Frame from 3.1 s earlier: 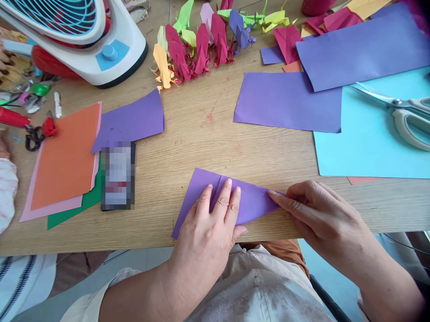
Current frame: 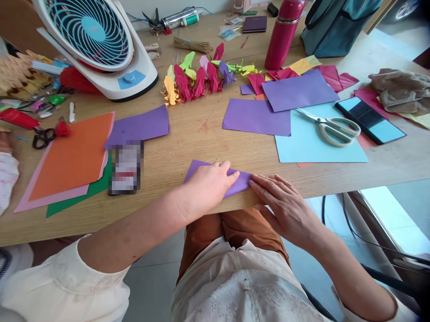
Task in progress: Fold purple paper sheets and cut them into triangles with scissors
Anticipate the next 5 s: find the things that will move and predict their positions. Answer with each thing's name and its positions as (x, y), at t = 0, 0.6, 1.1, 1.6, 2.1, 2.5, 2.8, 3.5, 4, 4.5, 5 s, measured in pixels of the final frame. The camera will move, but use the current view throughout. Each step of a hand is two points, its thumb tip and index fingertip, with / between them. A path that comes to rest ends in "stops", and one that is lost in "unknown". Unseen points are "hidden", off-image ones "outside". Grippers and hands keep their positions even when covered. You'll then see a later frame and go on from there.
folded purple paper sheet: (216, 178) (217, 178) (218, 179) (219, 187) (217, 187) (212, 180) (209, 185) (215, 180) (218, 183) (218, 182) (219, 170)
left hand: (220, 183)/(236, 175) (226, 183)/(235, 176) (225, 183)/(235, 177) (236, 173)/(232, 177) (235, 174)/(232, 178) (227, 188)/(234, 181) (235, 199)/(239, 177) (226, 186)/(237, 175) (224, 184)/(237, 178) (227, 187)/(237, 175) (226, 168)/(237, 165)
right hand: (257, 204)/(249, 183) (253, 212)/(244, 189) (247, 211)/(245, 186) (245, 218)/(237, 196) (243, 221)/(234, 198) (241, 221)/(231, 198) (242, 220)/(229, 197) (238, 221)/(232, 197) (230, 227)/(226, 202) (227, 229)/(221, 204) (226, 211)/(222, 189)

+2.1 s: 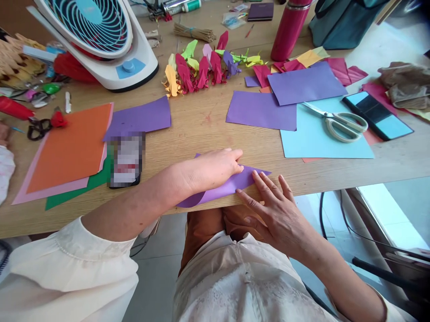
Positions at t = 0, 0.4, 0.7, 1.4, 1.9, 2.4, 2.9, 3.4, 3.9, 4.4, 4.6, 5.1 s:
folded purple paper sheet: (222, 181) (216, 174) (213, 179) (219, 174) (223, 176) (222, 176) (223, 164) (221, 167) stops
left hand: (240, 167)/(237, 172) (231, 182)/(238, 175) (238, 193)/(243, 172) (230, 180)/(241, 169) (229, 178)/(242, 172) (232, 181)/(242, 169) (231, 162)/(241, 159) (234, 161)/(236, 164) stops
right hand: (247, 214)/(238, 192) (246, 215)/(235, 192) (247, 214)/(234, 191) (243, 215)/(237, 190) (235, 220)/(230, 196) (231, 222)/(225, 198) (230, 205)/(227, 183) (227, 209)/(221, 188) (222, 209)/(217, 185) (217, 215)/(213, 188) (212, 218)/(207, 192) (205, 220)/(202, 191)

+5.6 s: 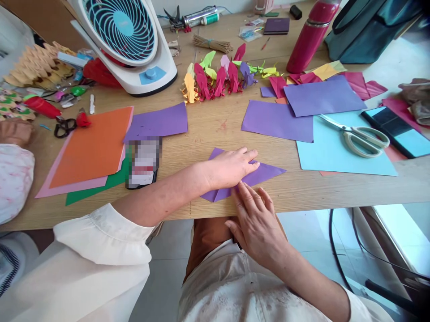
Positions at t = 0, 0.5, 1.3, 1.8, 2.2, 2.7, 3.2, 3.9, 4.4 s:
folded purple paper sheet: (236, 175) (230, 175) (231, 172) (229, 193) (240, 211) (284, 220) (273, 203) (245, 168) (252, 158)
left hand: (246, 171)/(256, 169) (256, 184)/(255, 164) (245, 209)/(237, 174) (222, 226)/(227, 206) (223, 232)/(233, 229) (224, 194)/(212, 163) (246, 193)/(248, 187) (244, 187)/(235, 188) (230, 168)/(221, 163)
right hand: (227, 220)/(229, 192) (278, 223)/(265, 217) (253, 211)/(260, 174) (253, 218)/(256, 184) (251, 227)/(238, 216) (290, 198)/(283, 197) (275, 189)/(265, 185) (262, 189)/(250, 180) (264, 188)/(257, 181)

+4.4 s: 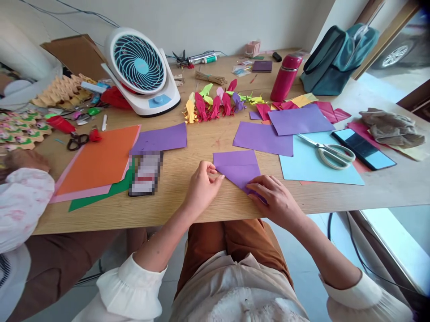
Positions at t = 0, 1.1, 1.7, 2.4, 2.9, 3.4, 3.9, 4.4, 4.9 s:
folded purple paper sheet: (240, 169) (227, 162) (239, 178) (237, 189) (237, 189) (237, 188) (238, 183) (235, 175) (235, 175)
left hand: (222, 178)/(214, 173) (222, 182)/(220, 184) (213, 175)/(223, 172) (206, 202)/(224, 187) (219, 209)/(233, 190) (205, 201)/(226, 192) (212, 198)/(219, 196) (216, 186)/(209, 192) (219, 180)/(207, 183)
right hand: (251, 195)/(245, 189) (273, 195)/(275, 163) (254, 171)/(246, 171) (261, 195)/(242, 186) (261, 197)/(241, 189) (261, 200)/(243, 189) (258, 197)/(244, 190) (253, 183)/(257, 188) (249, 174)/(256, 177)

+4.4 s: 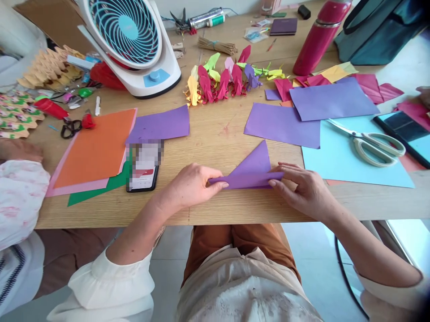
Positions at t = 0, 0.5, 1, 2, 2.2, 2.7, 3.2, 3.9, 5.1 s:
folded purple paper sheet: (249, 172) (249, 172) (249, 173) (251, 171) (252, 171) (252, 170) (252, 175) (248, 207) (256, 138)
left hand: (225, 184)/(216, 191) (228, 177)/(214, 180) (229, 176)/(218, 179) (238, 203)/(253, 188) (237, 205)/(252, 186) (238, 207)/(253, 185) (240, 217)/(252, 191) (231, 231)/(246, 226) (229, 134)/(228, 128)
right hand: (271, 182)/(275, 188) (266, 171)/(274, 174) (266, 174)/(264, 168) (265, 172)/(263, 169) (273, 170)/(267, 165) (280, 197)/(266, 183) (282, 204)/(267, 192) (267, 233)/(261, 226) (277, 125)/(272, 126)

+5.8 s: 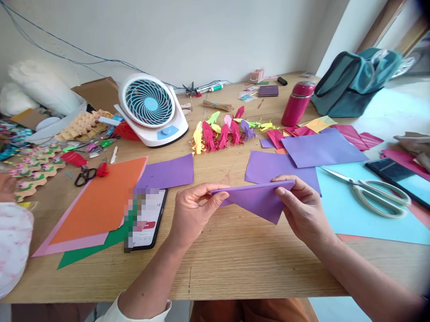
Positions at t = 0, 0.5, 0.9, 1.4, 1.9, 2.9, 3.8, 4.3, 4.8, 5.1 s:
folded purple paper sheet: (256, 198) (261, 196) (260, 198) (258, 199) (260, 201) (263, 201) stops
left hand: (229, 193)/(230, 189) (230, 194)/(230, 192) (231, 194)/(230, 194) (234, 190)/(236, 188) (234, 188)/(233, 189) (240, 188)/(239, 185) (236, 188)/(242, 185) (234, 188)/(233, 192) (238, 194)/(226, 206) (233, 192)/(234, 194)
right hand: (277, 188)/(275, 185) (283, 184)/(278, 187) (281, 182)/(277, 185) (279, 182)/(279, 185) (277, 184)/(278, 186) (280, 186)/(283, 186) (282, 183)/(285, 186) (283, 183)/(285, 187) (283, 182)/(285, 186) (284, 183)/(288, 184)

